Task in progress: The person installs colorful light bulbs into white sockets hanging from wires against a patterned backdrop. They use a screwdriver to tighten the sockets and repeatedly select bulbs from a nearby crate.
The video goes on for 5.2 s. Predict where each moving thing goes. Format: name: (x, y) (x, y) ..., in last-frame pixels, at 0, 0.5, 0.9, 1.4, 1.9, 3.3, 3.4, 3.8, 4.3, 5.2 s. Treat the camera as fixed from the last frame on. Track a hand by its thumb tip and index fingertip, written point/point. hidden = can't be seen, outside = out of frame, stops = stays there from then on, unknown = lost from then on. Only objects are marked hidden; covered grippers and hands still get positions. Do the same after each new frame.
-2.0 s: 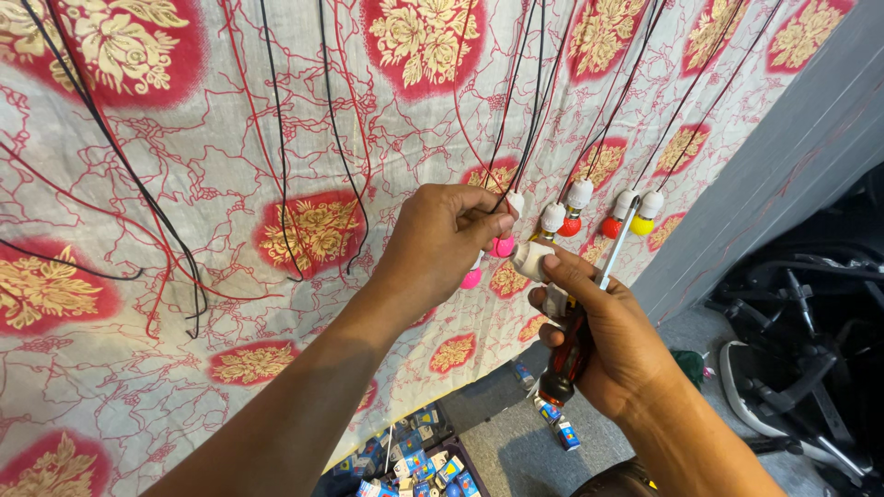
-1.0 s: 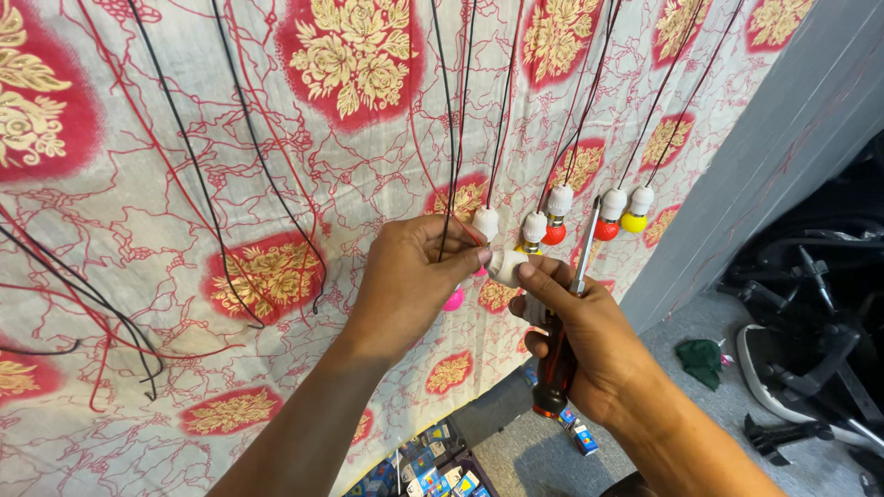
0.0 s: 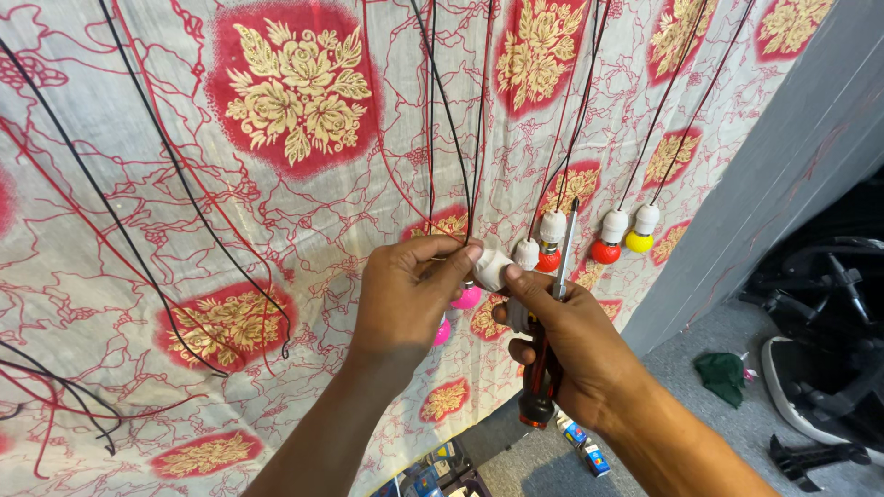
black and red screwdriver: (548, 345) (550, 328) (543, 325) (538, 340) (543, 339) (546, 346) (545, 347) (548, 345) (552, 341) (543, 336)
white socket cap: (490, 269) (498, 252) (490, 254) (476, 269) (479, 267) (479, 279) (479, 280) (485, 272) (484, 274) (469, 278)
round socket base with terminals: (517, 316) (522, 298) (515, 299) (506, 313) (510, 314) (511, 323) (511, 323) hidden hidden hidden
red and black wire pair: (450, 124) (431, 128) (419, 133) (313, 167) (322, 154) (318, 163) (319, 163) (337, 162) (365, 159) (396, 150)
left hand: (476, 251)/(480, 260) (463, 266)/(471, 265) (436, 257)/(443, 252) (430, 224)/(436, 230) (436, 228)/(442, 226) (431, 240)/(432, 243) (432, 241)/(432, 247) (450, 249)/(444, 251) (447, 252)/(460, 264) (443, 269)/(444, 268)
right hand: (513, 269)/(498, 287) (510, 264)/(509, 278) (503, 266)/(498, 274) (487, 280)/(483, 286) (493, 282)/(488, 289) (492, 292)/(500, 308) (491, 292)/(499, 306) (496, 287)/(505, 297) (494, 295)/(503, 294) (473, 304)/(474, 292)

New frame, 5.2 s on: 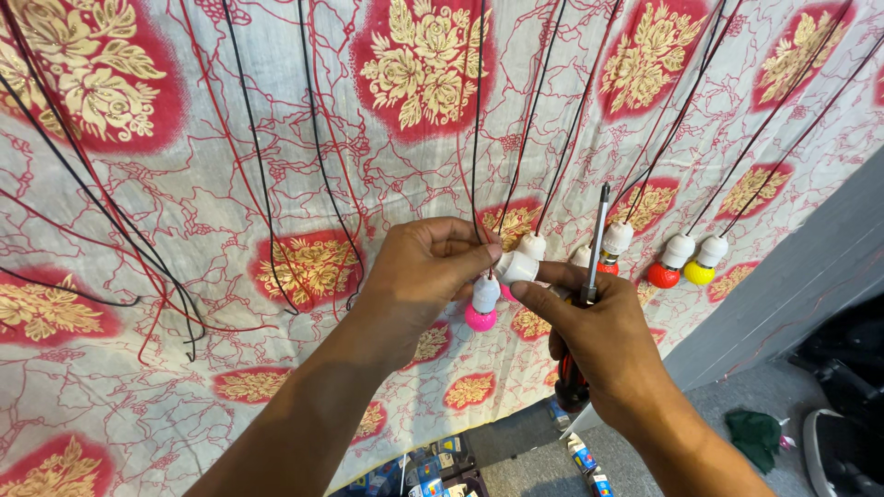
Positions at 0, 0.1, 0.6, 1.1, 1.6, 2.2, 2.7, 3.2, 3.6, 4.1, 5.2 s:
black and red screwdriver: (580, 335) (578, 337) (570, 331) (566, 336) (579, 338) (590, 341) (603, 335) (613, 340) (609, 347) (611, 341) (588, 349)
white socket cap: (518, 268) (517, 268) (512, 258) (507, 254) (510, 232) (508, 235) (519, 229) (496, 214) (495, 228) (511, 232) (495, 232)
red and black wire pair: (475, 135) (474, 133) (460, 120) (452, 117) (474, 117) (499, 126) (514, 124) (470, 120) (470, 133) (496, 135) (484, 130)
left hand: (496, 252)/(497, 253) (496, 252)/(494, 253) (522, 279)/(527, 249) (514, 253)/(522, 237) (526, 252)/(530, 227) (511, 250)/(518, 273) (542, 271)/(549, 263) (527, 248)/(527, 253) (526, 265)/(533, 265) (547, 277)/(542, 266) (526, 286)/(532, 287)
right hand: (518, 291)/(519, 283) (517, 289)/(511, 289) (519, 277)/(514, 293) (518, 284)/(507, 282) (529, 284)/(520, 288) (538, 291)/(528, 294) (551, 285)/(541, 289) (573, 289)/(552, 272) (564, 295)/(551, 293) (556, 300)/(550, 297) (535, 288)/(533, 300)

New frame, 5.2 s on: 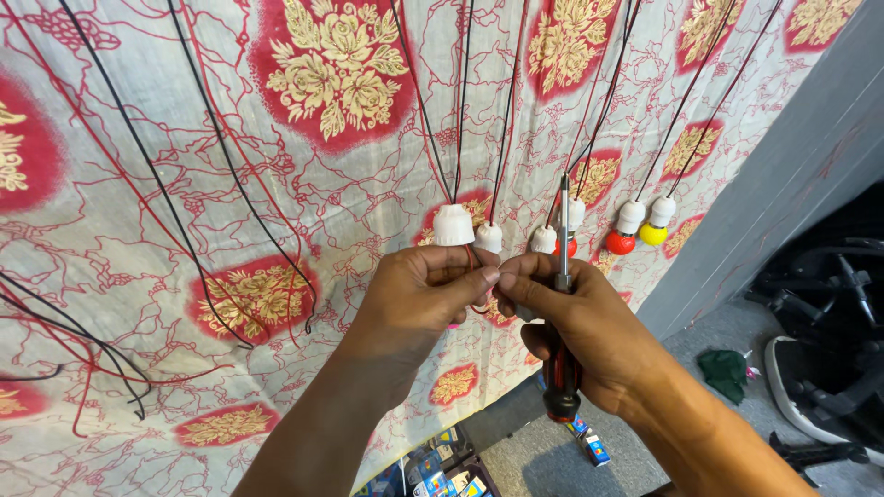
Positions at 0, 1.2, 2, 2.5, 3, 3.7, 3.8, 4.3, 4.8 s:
black and red screwdriver: (562, 329) (559, 343) (549, 347) (552, 349) (546, 355) stops
white socket cap: (453, 225) (419, 226) (405, 226) (416, 230) stops
round socket base with terminals: hidden (513, 287) (496, 278) (502, 277) (492, 288) (497, 293) stops
red and black wire pair: (425, 121) (401, 134) (385, 130) (396, 132) (394, 133) (402, 134) stops
left hand: (493, 275)/(499, 275) (467, 276)/(472, 274) (443, 260)/(465, 267) (457, 263)/(472, 270) (458, 266)/(469, 275) (467, 280)/(475, 272) (467, 283)/(475, 274) (468, 286)/(472, 281) (463, 286)/(470, 280)
right hand: (502, 277)/(502, 288) (508, 296)/(495, 268) (531, 276)/(506, 270) (528, 264)/(510, 291) (517, 286)/(501, 286) (525, 277)/(509, 292) stops

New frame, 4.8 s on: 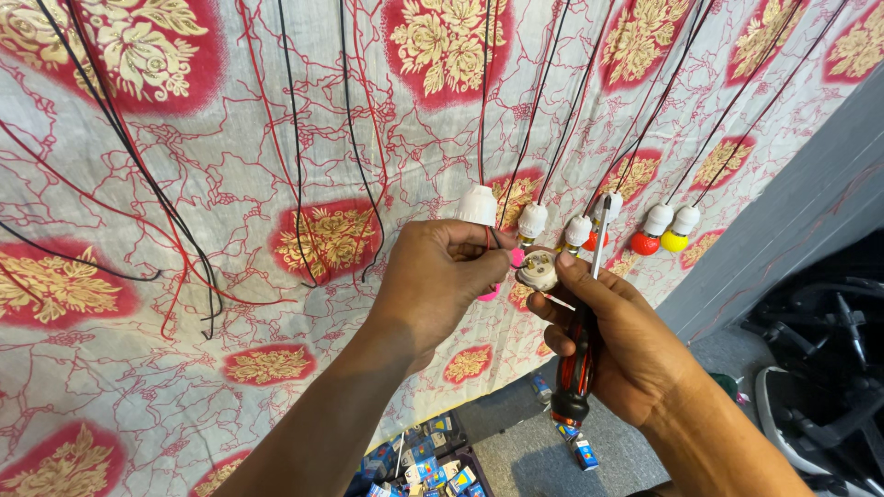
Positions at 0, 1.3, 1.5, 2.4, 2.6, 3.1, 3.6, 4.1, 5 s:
black and red screwdriver: (581, 331) (583, 335) (586, 333) (591, 332) (593, 333) (595, 332) (594, 331) (600, 325) (606, 309)
white socket cap: (478, 206) (486, 210) (488, 211) (479, 210) (485, 212) (485, 210) (483, 211) (486, 211) (505, 196)
round socket base with terminals: (539, 271) (542, 274) (544, 273) (543, 267) (545, 267) (547, 267) (546, 269) (549, 266) (560, 252)
left hand: (513, 257)/(518, 253) (520, 262)/(523, 260) (521, 266)/(521, 262) (514, 254)/(518, 257) (517, 262)/(521, 257) (519, 258)/(521, 256) (520, 259)/(520, 255) (525, 258)/(525, 253) (552, 239)/(549, 236)
right hand: (565, 258)/(552, 273) (571, 258)/(550, 280) (570, 255)/(550, 277) (567, 261)/(549, 258) (567, 262)/(549, 256) (572, 259)/(555, 262) (568, 260)/(554, 269) (574, 262)/(556, 258) (589, 251)/(574, 257)

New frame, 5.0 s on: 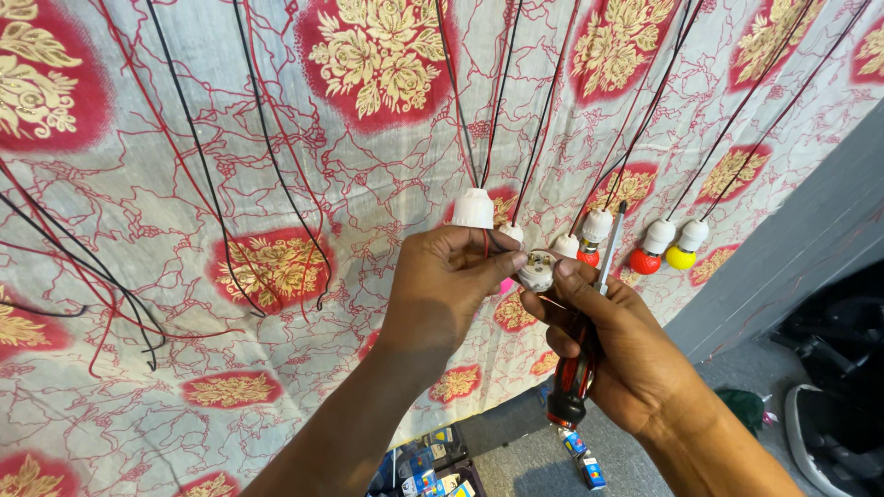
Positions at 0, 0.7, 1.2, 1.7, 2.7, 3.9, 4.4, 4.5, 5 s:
black and red screwdriver: (584, 335) (582, 333) (577, 338) (586, 339) (572, 261) (617, 196) (594, 215) (584, 216) (574, 215)
white socket cap: (472, 210) (475, 225) (476, 231) (467, 222) (441, 227) (429, 227) (419, 224) (412, 224) (405, 228)
round socket base with terminals: (536, 271) (530, 279) (520, 279) (519, 272) (470, 267) (466, 273) (447, 273) (440, 272) (434, 276)
red and black wire pair: (459, 110) (467, 116) (473, 115) (454, 112) (429, 125) (417, 119) (415, 116) (410, 116) (399, 115)
left hand: (523, 258)/(521, 253) (508, 258)/(519, 265) (527, 286)/(526, 267) (516, 271)/(512, 259) (464, 251)/(480, 247) (460, 255)/(466, 253) (449, 258)/(447, 258) (442, 259)/(441, 260) (434, 258)/(436, 254)
right hand: (567, 270)/(552, 275) (560, 268)/(548, 280) (549, 273)/(520, 281) (551, 274)/(547, 290) (595, 287)/(583, 254) (659, 173)/(699, 105) (621, 197)/(656, 148) (620, 212)/(646, 159) (603, 210)/(631, 167)

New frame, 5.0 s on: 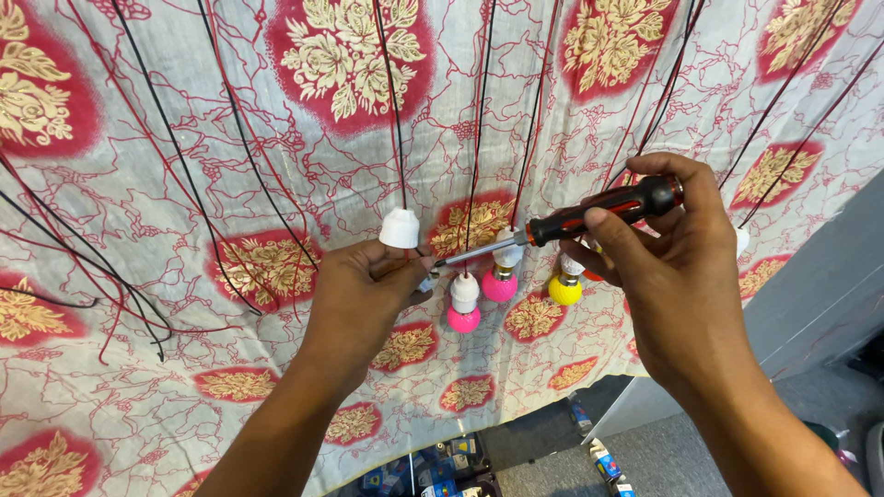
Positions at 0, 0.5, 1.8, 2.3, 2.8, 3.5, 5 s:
black and red screwdriver: (566, 224) (579, 221) (577, 224) (572, 229) (574, 222) (603, 231) (512, 364)
white socket cap: (399, 229) (410, 210) (414, 216) (413, 218) (412, 217) (430, 216) (428, 230)
round socket base with terminals: (425, 279) (430, 262) (428, 265) (421, 264) (421, 263) (442, 258) (463, 283)
red and black wire pair: (395, 117) (405, 113) (408, 117) (415, 117) (412, 116) (427, 115) (417, 113)
left hand: (426, 261)/(430, 257) (439, 269)/(440, 248) (436, 268)/(436, 253) (435, 272)/(430, 249) (435, 269)/(430, 250) (446, 260)/(444, 244) (435, 266)/(442, 267)
right hand: (596, 219)/(630, 174) (619, 209)/(652, 162) (615, 209)/(639, 178) (610, 215)/(634, 198) (614, 205)/(632, 203) (657, 202)/(651, 208) (464, 296)/(459, 265)

